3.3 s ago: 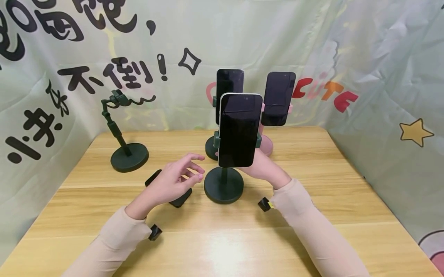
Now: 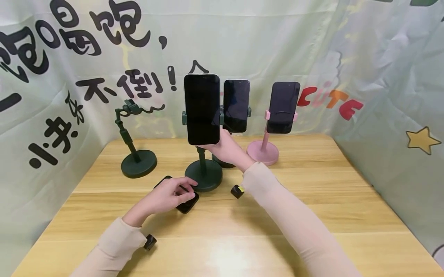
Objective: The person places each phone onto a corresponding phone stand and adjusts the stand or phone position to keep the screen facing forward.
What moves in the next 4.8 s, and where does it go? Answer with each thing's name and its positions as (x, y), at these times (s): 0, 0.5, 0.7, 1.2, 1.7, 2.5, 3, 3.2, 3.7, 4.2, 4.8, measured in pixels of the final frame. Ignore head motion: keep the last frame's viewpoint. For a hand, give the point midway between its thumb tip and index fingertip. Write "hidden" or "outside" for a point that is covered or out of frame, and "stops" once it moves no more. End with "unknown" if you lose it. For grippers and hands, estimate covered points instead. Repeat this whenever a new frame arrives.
white-edged smartphone: (203, 109) (192, 105) (188, 104) (181, 99) (179, 103) (180, 101) stops
dark green phone stand with straight pole: (203, 159) (194, 154) (193, 154) (188, 145) (186, 144) (187, 142) stops
right hand: (200, 142) (191, 137) (188, 137) (182, 129) (181, 129) (183, 126) (184, 127) stops

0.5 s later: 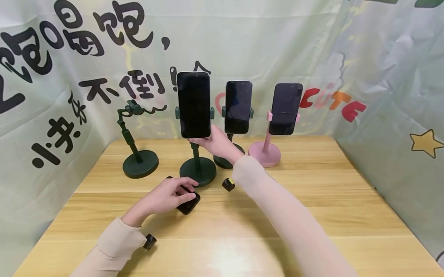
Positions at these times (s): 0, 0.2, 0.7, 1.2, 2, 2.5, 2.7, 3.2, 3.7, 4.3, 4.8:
white-edged smartphone: (194, 105) (190, 105) (183, 99) (181, 104) (182, 102) stops
dark green phone stand with straight pole: (196, 155) (195, 155) (190, 146) (188, 145) (189, 143) stops
right hand: (193, 138) (190, 138) (184, 130) (183, 129) (185, 127) (186, 128) (186, 128) (186, 128) (186, 128) (189, 129) (192, 136)

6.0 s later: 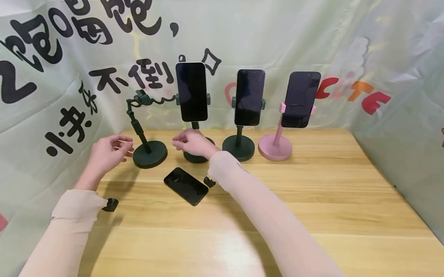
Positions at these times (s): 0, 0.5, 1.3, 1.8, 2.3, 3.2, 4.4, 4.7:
dark green phone stand with jointed clamp: (140, 133) (140, 133) (140, 133) (140, 133) (140, 133) (139, 135) (140, 144) (139, 146)
left hand: (135, 142) (127, 130) (131, 120) (134, 120) (134, 122) (138, 125) (138, 138) (136, 138)
right hand: (175, 142) (165, 141) (151, 134) (147, 134) (142, 136) (143, 139) (142, 144) (141, 146)

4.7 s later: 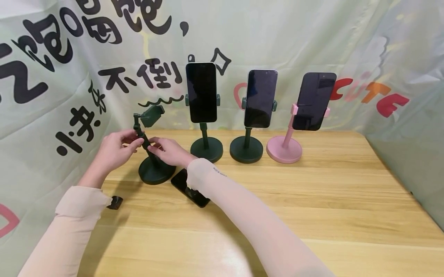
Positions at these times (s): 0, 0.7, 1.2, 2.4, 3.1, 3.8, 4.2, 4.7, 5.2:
dark green phone stand with jointed clamp: (147, 146) (148, 147) (149, 148) (170, 146) (191, 148) (215, 149) (226, 153) (239, 159) (244, 166)
left hand: (145, 139) (138, 136) (138, 135) (158, 133) (179, 140) (198, 159) (208, 166) (215, 172) (217, 176)
right hand: (149, 146) (146, 145) (145, 143) (169, 140) (189, 140) (216, 141) (229, 146) (241, 154) (246, 160)

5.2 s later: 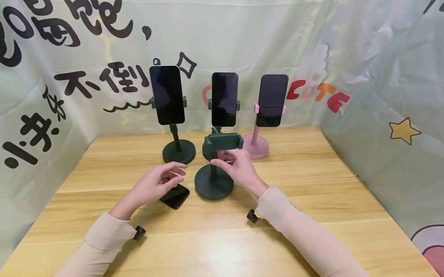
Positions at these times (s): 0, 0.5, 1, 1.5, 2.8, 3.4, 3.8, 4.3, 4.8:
left hand: (188, 175) (188, 176) (187, 176) (187, 175) (180, 169) (165, 161) (151, 165) (147, 176) (148, 180)
right hand: (216, 158) (219, 160) (220, 159) (221, 156) (227, 167) (215, 184) (200, 189) (183, 188) (174, 182)

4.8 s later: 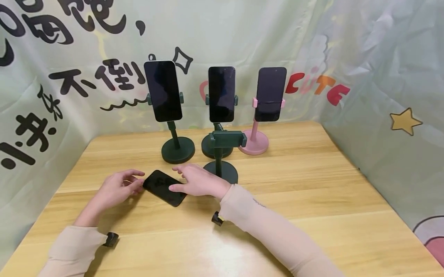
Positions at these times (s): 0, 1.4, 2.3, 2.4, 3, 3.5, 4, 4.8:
black smartphone: (165, 188) (166, 188) (170, 190) (171, 190) (174, 194) (176, 196) (179, 197) (182, 189)
left hand: (147, 178) (149, 184) (154, 187) (154, 187) (156, 186) (158, 185) stops
right hand: (173, 179) (169, 187) (169, 191) (170, 191) (174, 190) (173, 188) (173, 194) (179, 182)

